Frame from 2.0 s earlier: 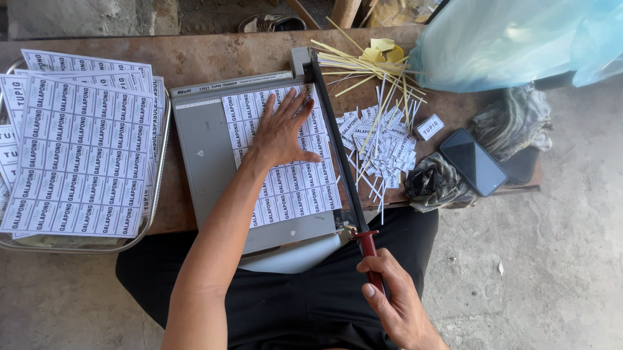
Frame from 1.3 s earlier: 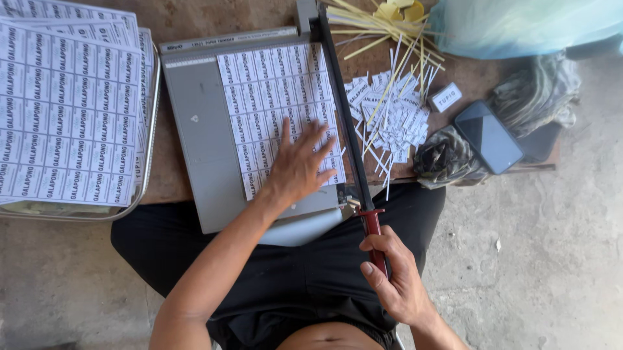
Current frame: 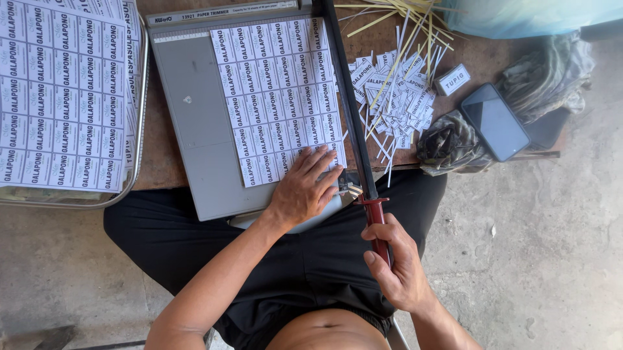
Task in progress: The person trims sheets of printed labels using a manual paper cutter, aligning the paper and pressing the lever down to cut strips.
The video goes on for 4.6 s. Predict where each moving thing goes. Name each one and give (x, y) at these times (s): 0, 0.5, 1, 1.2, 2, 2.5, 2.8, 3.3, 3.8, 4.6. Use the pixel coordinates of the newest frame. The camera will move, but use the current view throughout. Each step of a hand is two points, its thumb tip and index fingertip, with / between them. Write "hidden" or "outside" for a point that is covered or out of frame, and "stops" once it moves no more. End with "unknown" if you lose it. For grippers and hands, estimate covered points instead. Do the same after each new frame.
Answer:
paper cutter blade arm with red handle: (357, 138) (358, 134) (362, 150) (362, 150) (363, 141) (361, 143) (361, 145) (357, 143) stops
sheet of GALAPONG labels: (278, 102) (280, 104) (262, 143) (256, 145) (288, 88) stops
left hand: (337, 191)/(340, 169) (328, 179)/(333, 168) (290, 159)/(268, 134) (290, 137)/(257, 111) (330, 126)/(316, 49) (329, 126)/(316, 50) (329, 125)/(316, 49) (327, 124)/(317, 51) (323, 150)/(332, 134) (324, 149)/(332, 136)
right hand: (368, 256)/(368, 236) (382, 263)/(373, 241) (336, 122)/(344, 99) (361, 105)/(362, 93) (374, 269)/(370, 233) (372, 269)/(367, 237) (372, 268)/(367, 237) (366, 264)/(363, 236) stops

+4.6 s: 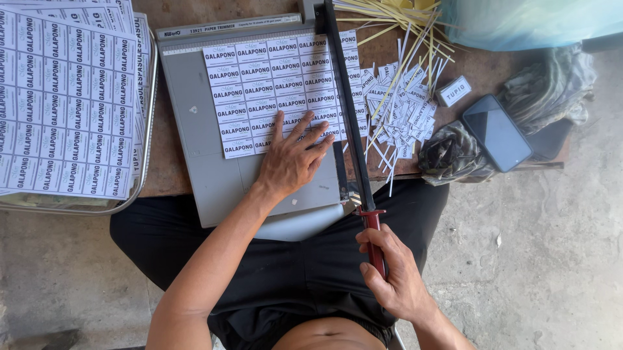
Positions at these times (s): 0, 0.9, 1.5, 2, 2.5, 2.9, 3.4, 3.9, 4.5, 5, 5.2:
paper cutter blade arm with red handle: (354, 146) (347, 141) (346, 142) (362, 155) (362, 155) (364, 155) (357, 155) (356, 153) stops
sheet of GALAPONG labels: (286, 95) (284, 96) (284, 97) (290, 95) (316, 92) (318, 93) (315, 90) (315, 90) (312, 90) stops
left hand: (325, 155)/(332, 141) (325, 156)/(334, 144) (325, 157)/(334, 144) (311, 142)/(311, 117) (306, 136)/(283, 74) (308, 132)/(285, 70) (306, 131)/(282, 70) (307, 135)/(282, 66) (330, 168)/(328, 135) stops
right hand: (364, 267)/(361, 237) (354, 249)/(357, 234) (354, 247)/(357, 231) (370, 134)/(377, 115) (407, 133)/(410, 121) (361, 283)/(366, 251) (357, 273)/(364, 252) stops

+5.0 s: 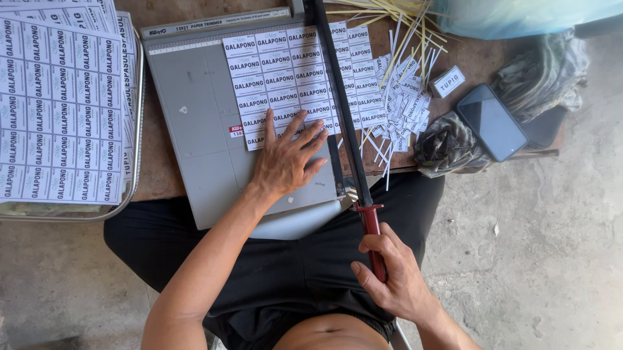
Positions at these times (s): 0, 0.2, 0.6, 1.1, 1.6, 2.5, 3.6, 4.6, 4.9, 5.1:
sheet of GALAPONG labels: (304, 84) (302, 84) (303, 83) (305, 84) (305, 83) (310, 92) (338, 81) stops
left hand: (326, 163)/(324, 137) (326, 163)/(324, 137) (326, 163)/(325, 138) (326, 162)/(325, 137) (327, 162)/(326, 138) (330, 165)/(329, 139) (310, 120)/(284, 62) (310, 134)/(284, 61) stops
right hand: (354, 266)/(362, 246) (353, 265)/(362, 244) (354, 265)/(362, 244) (355, 255)/(359, 242) (352, 244)/(355, 235) (389, 121)/(408, 101) (359, 266)/(359, 243) (355, 262)/(355, 240) (354, 262)/(355, 241) (353, 251)/(354, 237)

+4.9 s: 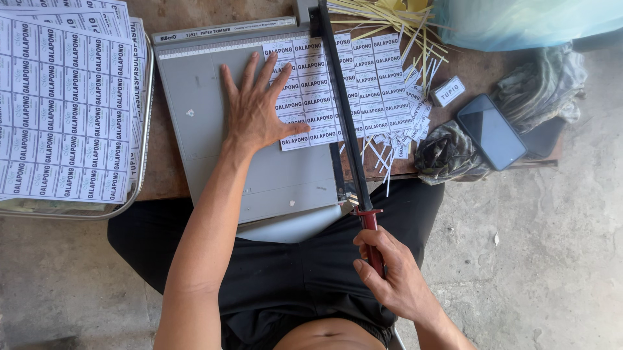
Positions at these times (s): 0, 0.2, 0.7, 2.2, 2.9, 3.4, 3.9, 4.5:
sheet of GALAPONG labels: (338, 90) (337, 91) (339, 92) (341, 100) (372, 87) stops
left hand: (314, 138)/(288, 69) (313, 139)/(289, 70) (311, 139)/(289, 69) (311, 147)/(287, 77) (334, 136)/(315, 63) (335, 139)/(315, 65) (330, 146)/(311, 66) (330, 146)/(309, 69)
right hand: (355, 262)/(356, 242) (354, 253)/(355, 239) (354, 249)/(355, 235) (392, 139)/(412, 117) (407, 213)/(413, 179) (361, 278)/(361, 251) (356, 266)/(360, 247) (360, 265)/(363, 245)

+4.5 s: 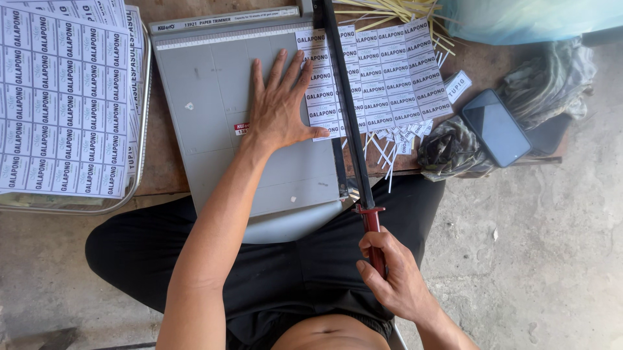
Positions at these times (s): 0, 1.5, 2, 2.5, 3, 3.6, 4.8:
paper cutter blade arm with red handle: (353, 143) (348, 138) (380, 152) (370, 151) (366, 147) (362, 146) (359, 143)
sheet of GALAPONG labels: (372, 80) (373, 83) (383, 78) (352, 114) (279, 108) (291, 118) (293, 101)
left hand: (330, 143)/(308, 65) (329, 145)/(308, 63) (364, 166)/(353, 155) (345, 169)/(334, 147) (241, 114)/(238, 101) (253, 109)/(246, 84) (290, 130)/(261, 66)
right hand: (360, 264)/(363, 243) (355, 247)/(358, 236) (446, 305)/(408, 241) (430, 305)/(397, 247) (407, 289)/(385, 235) (373, 276)/(375, 238) (370, 273)/(373, 238)

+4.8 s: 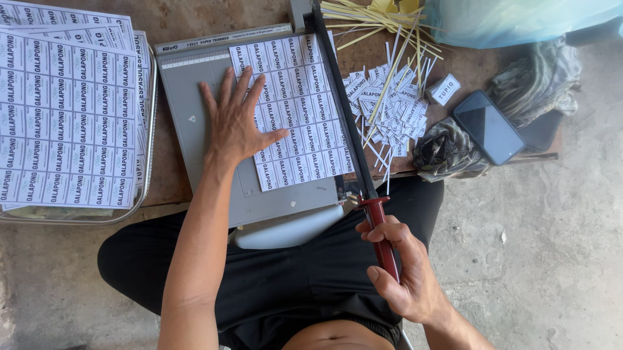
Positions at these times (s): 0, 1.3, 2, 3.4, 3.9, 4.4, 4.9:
sheet of GALAPONG labels: (294, 111) (291, 112) (282, 108) (281, 117) (286, 113) (294, 112) (298, 108)
left hand: (291, 139)/(262, 79) (291, 145)/(263, 82) (287, 142)/(257, 77) (275, 122)/(253, 87) (279, 124)/(261, 86) (281, 128)/(265, 83) (297, 134)/(278, 81)
right hand: (370, 270)/(372, 237) (368, 272)/(371, 239) (388, 264)/(375, 231) (334, 113)/(341, 105) (366, 121)/(377, 88) (363, 58)/(356, 40) (404, 284)/(393, 224)

